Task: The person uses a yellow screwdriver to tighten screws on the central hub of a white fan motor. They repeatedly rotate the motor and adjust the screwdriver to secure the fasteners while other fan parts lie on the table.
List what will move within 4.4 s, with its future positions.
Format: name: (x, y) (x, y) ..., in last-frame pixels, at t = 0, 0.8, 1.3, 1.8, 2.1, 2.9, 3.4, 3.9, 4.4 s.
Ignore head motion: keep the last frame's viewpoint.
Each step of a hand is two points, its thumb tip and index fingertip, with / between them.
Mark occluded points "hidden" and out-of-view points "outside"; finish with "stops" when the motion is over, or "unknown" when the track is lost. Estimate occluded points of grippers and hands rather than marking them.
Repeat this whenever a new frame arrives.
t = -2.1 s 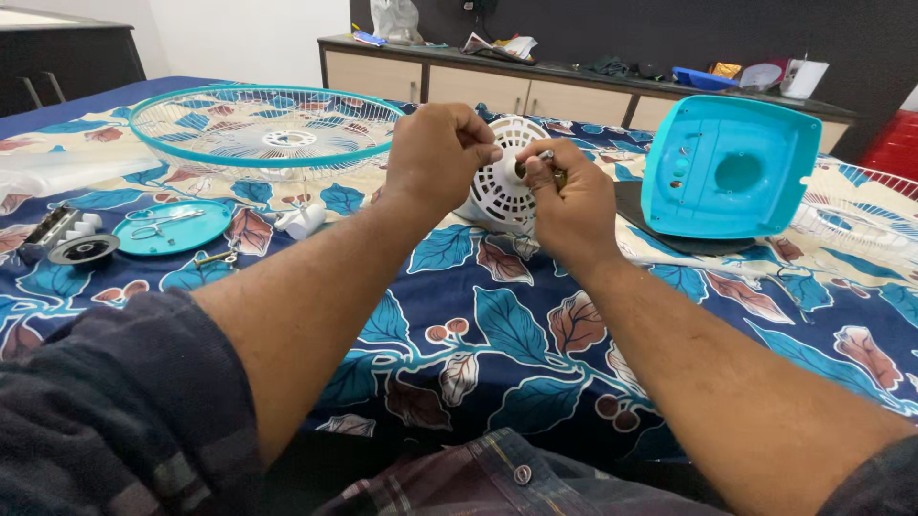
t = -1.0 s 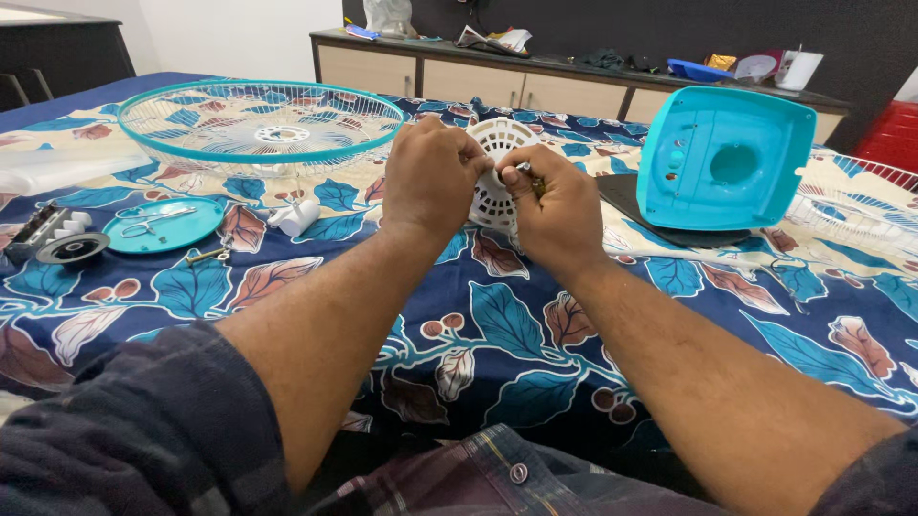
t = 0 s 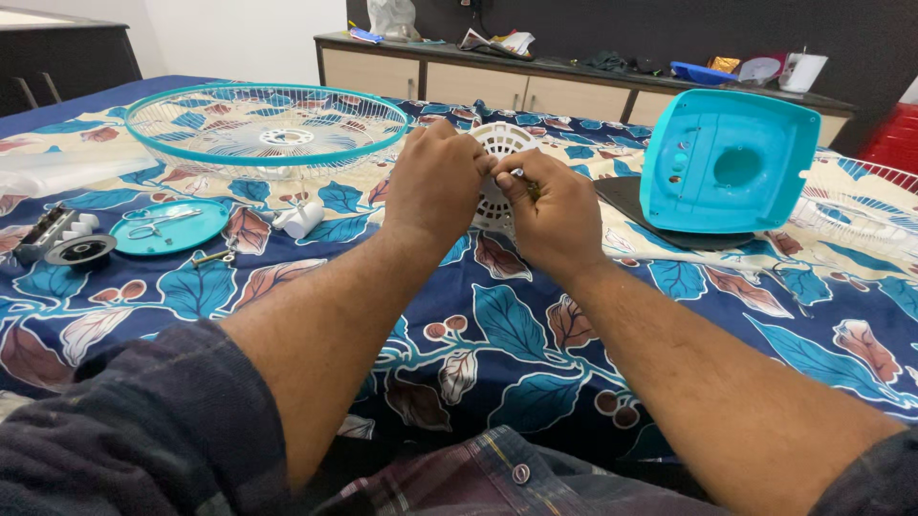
white fan motor: (498, 178) (495, 178) (497, 173) (503, 165) (517, 167) stops
yellow screwdriver: (529, 185) (527, 186) (537, 166) (541, 136) (588, 150) (546, 78) (545, 73) (533, 75) (531, 73)
left hand: (491, 157)/(482, 163) (479, 159)/(469, 159) (484, 148)/(462, 125) (522, 250)/(472, 100) (519, 241)/(486, 117) stops
right hand: (496, 173)/(499, 168) (495, 175)/(497, 174) (510, 157)/(509, 160) (505, 127)/(511, 136) (572, 107)/(556, 83) (542, 47)/(569, 28) (519, 63)/(561, 21) (528, 49)/(541, 19) (531, 43)/(535, 15)

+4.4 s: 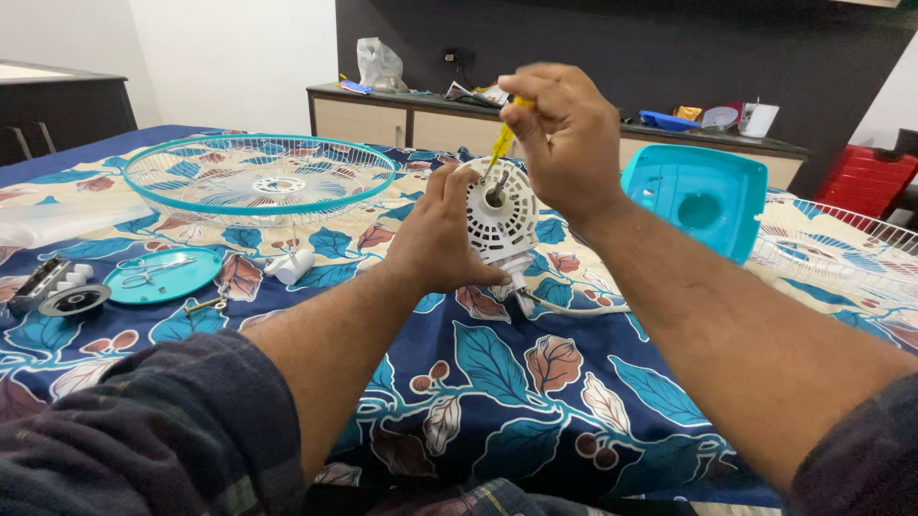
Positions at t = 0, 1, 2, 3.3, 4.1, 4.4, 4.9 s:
right hand: (506, 111)/(508, 88) (501, 106)/(510, 97) (515, 96)/(525, 92) (498, 115)/(524, 105) (504, 114)/(513, 80) (496, 114)/(503, 92) (511, 116)/(508, 90)

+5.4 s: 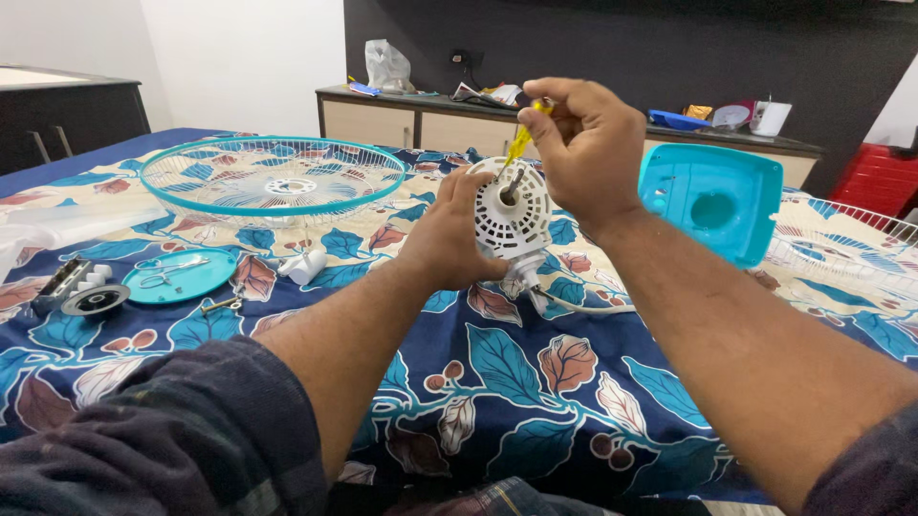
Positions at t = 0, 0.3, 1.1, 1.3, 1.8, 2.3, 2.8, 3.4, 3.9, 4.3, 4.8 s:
white fan motor: (511, 216) (512, 216) (510, 218) (511, 217) (512, 219) (510, 219) (510, 216) (475, 244) (514, 233) (516, 238) (510, 241)
left hand: (504, 270)/(484, 175) (504, 271)/(486, 174) (504, 273)/(485, 175) (504, 272)/(485, 176) (502, 273)/(485, 176) (502, 273)/(485, 175) (501, 273)/(482, 177) (450, 236)/(446, 207) (490, 213)/(482, 189) (489, 220)/(479, 199) (482, 226)/(481, 183)
right hand: (524, 112)/(527, 91) (526, 110)/(523, 87) (519, 110)/(531, 97) (517, 114)/(531, 97) (529, 117)/(533, 101) (516, 120)/(514, 99) (521, 109)/(551, 110) (496, 212)/(496, 208) (551, 190)/(524, 217) (551, 196)/(523, 227) (523, 257)/(527, 184)

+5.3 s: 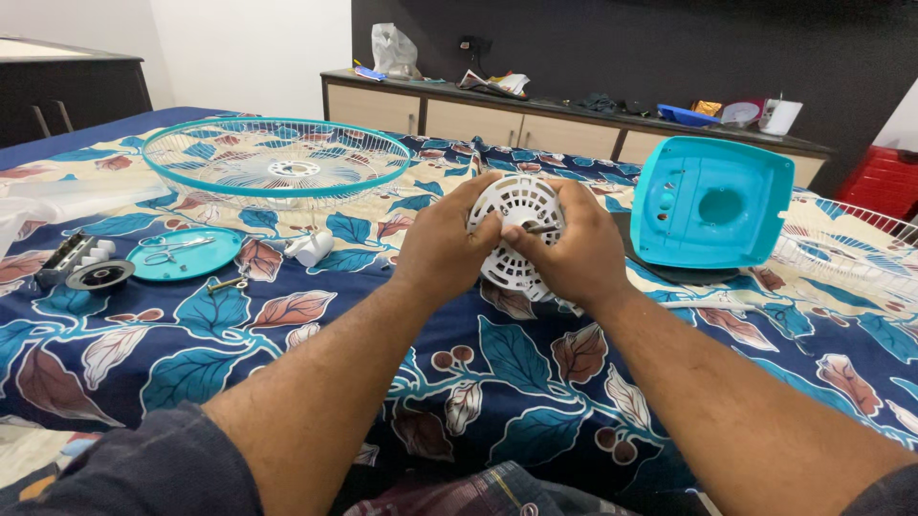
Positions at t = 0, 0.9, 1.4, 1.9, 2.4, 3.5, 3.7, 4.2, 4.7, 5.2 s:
left hand: (496, 217)/(496, 176) (505, 208)/(503, 181) (503, 216)/(503, 183) (512, 215)/(509, 181) (507, 214)/(495, 184) (494, 205)/(490, 176) (494, 204)/(490, 177) (490, 203)/(489, 175) stops
right hand: (501, 233)/(539, 191) (506, 229)/(544, 195) (505, 233)/(542, 194) (525, 226)/(545, 193) (510, 240)/(541, 193) (532, 164)/(563, 123) (536, 167)/(543, 126) (543, 141)/(549, 107) (534, 146)/(563, 133) (545, 149)/(596, 140)

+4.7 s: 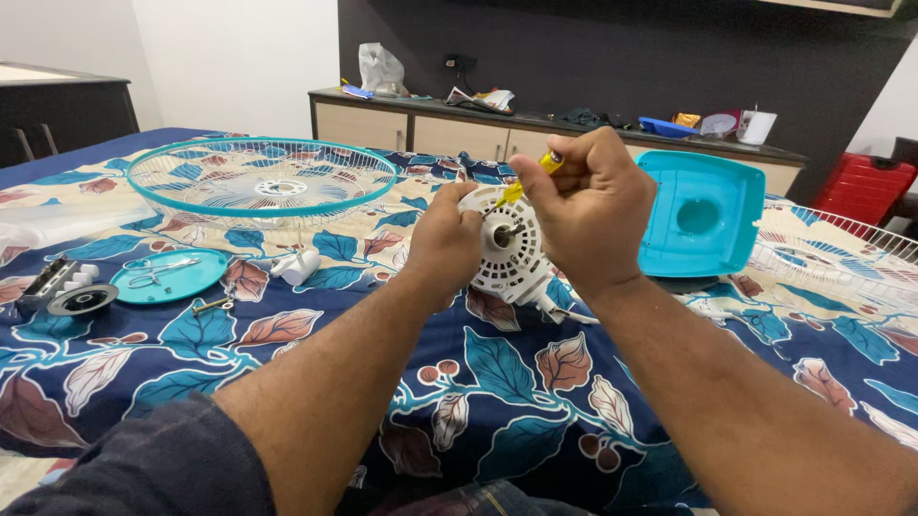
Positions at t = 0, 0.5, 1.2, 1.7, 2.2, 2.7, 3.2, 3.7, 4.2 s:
white fan motor: (506, 247) (504, 244) (482, 252) (480, 250) (479, 250) (478, 251) (480, 251) (472, 245) (495, 223)
yellow screwdriver: (519, 186) (532, 182) (539, 270) (532, 269) (528, 269) (528, 269) (527, 269) (473, 291) (530, 202)
left hand: (473, 210)/(475, 187) (470, 214)/(477, 188) (441, 250)/(430, 241) (446, 253)/(438, 251) (436, 249)/(427, 247) (445, 257)/(436, 249) (447, 260)/(433, 245) (390, 233)/(383, 241) (394, 233)/(389, 238)
right hand: (515, 160)/(544, 148) (527, 162)/(576, 153) (505, 274)/(529, 244) (498, 280)/(519, 252) (497, 280)/(518, 253) (497, 281)/(518, 253) (497, 280)/(518, 254) (451, 306)/(461, 271) (503, 202)/(507, 202)

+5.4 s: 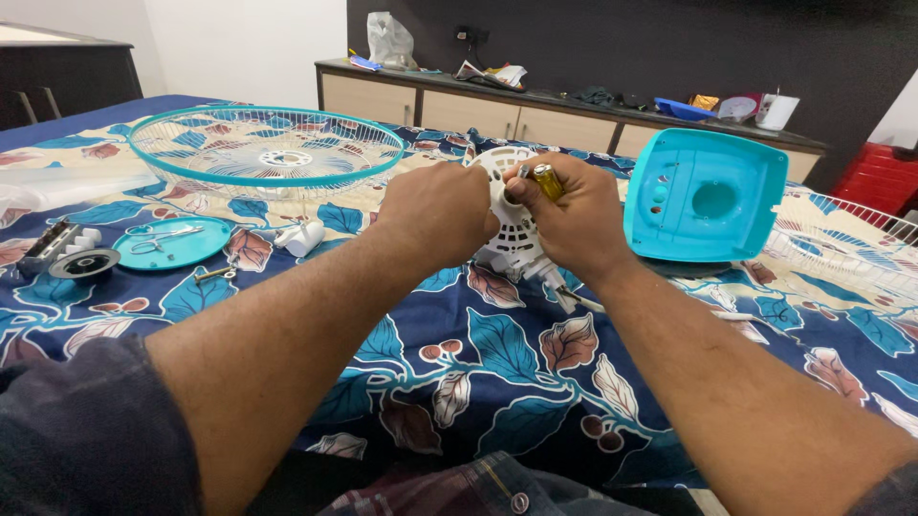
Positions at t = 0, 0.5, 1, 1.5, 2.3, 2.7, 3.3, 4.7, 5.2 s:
yellow screwdriver: (546, 181) (546, 182) (547, 181) (552, 179) (559, 132) (561, 129) (632, 126) (539, 111) (524, 111)
left hand: (485, 224)/(465, 211) (477, 217)/(467, 216) (479, 214)/(467, 214) (480, 215)/(455, 181) (495, 180)/(470, 172) (500, 175)/(477, 171) (515, 237)/(482, 149) (513, 248)/(485, 155) (512, 249)/(484, 157)
right hand: (508, 184)/(508, 180) (505, 186)/(506, 181) (509, 184)/(508, 180) (513, 182)/(511, 179) (525, 129)/(519, 138) (526, 126)/(519, 137) (642, 82)/(634, 90) (518, 102)/(565, 53) (530, 79)/(540, 43)

